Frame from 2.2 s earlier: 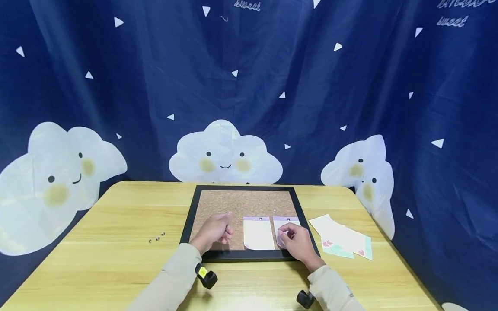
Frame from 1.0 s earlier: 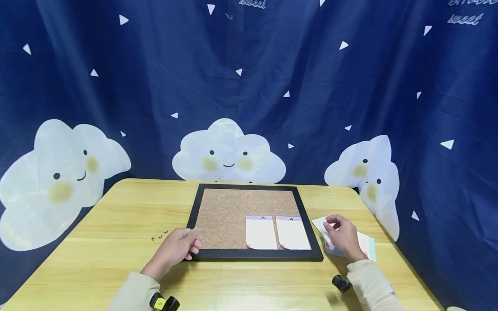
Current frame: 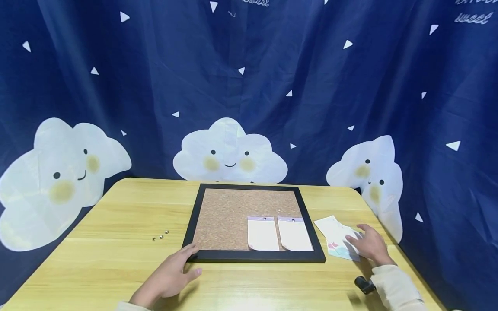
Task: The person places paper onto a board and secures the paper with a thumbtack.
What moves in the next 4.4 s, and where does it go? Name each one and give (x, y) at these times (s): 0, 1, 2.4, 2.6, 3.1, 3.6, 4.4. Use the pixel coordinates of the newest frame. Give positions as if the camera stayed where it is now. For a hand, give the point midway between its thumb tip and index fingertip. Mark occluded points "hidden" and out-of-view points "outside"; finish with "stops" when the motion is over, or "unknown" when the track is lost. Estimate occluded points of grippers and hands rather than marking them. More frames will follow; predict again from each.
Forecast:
left hand: (200, 259) (201, 269) stops
right hand: (353, 232) (357, 244) (365, 238) (368, 236) (366, 241) (370, 236) (356, 232)

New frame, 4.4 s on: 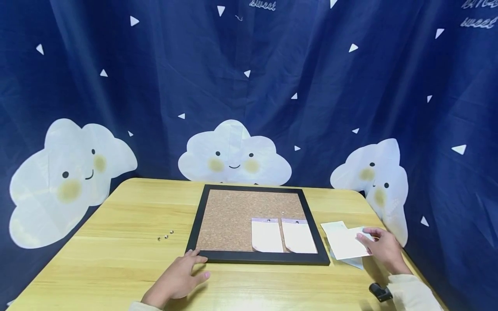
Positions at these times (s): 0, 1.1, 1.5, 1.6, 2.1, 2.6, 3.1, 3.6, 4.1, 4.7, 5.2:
white note paper with mint-green header: (350, 243) (337, 239) (329, 232) (328, 233) (327, 233) (322, 227) (316, 231) (313, 236) (301, 233) (292, 230) (283, 229)
right hand: (361, 234) (352, 234) (342, 232) (341, 232) (342, 231) (338, 230) (327, 227) (322, 226) (310, 222) (303, 229) (294, 228)

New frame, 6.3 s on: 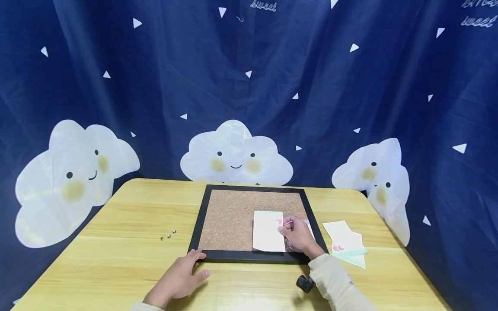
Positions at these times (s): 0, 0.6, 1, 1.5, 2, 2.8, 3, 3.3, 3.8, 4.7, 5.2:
white note paper with mint-green header: (268, 231) (260, 232) (254, 233) (248, 232) (244, 232) (237, 234) stops
right hand: (280, 228) (271, 229) (265, 229) (259, 229) (257, 230) (250, 233) (249, 233) (249, 233) (248, 232) (240, 232) (240, 234)

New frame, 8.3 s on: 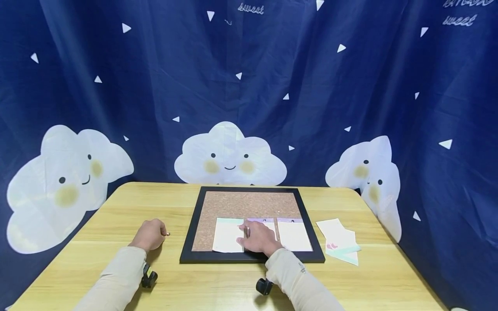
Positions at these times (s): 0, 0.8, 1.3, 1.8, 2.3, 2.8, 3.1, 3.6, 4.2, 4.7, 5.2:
small silver thumbtack: (163, 235) (164, 234) (169, 228) (181, 226) (188, 225) (196, 224) (201, 221) (208, 218) (215, 217) (222, 218) (226, 216)
left hand: (160, 239) (161, 237) (165, 232) (178, 228) (186, 227) (195, 225) (199, 224) (208, 222) (215, 221) (221, 219) (224, 218)

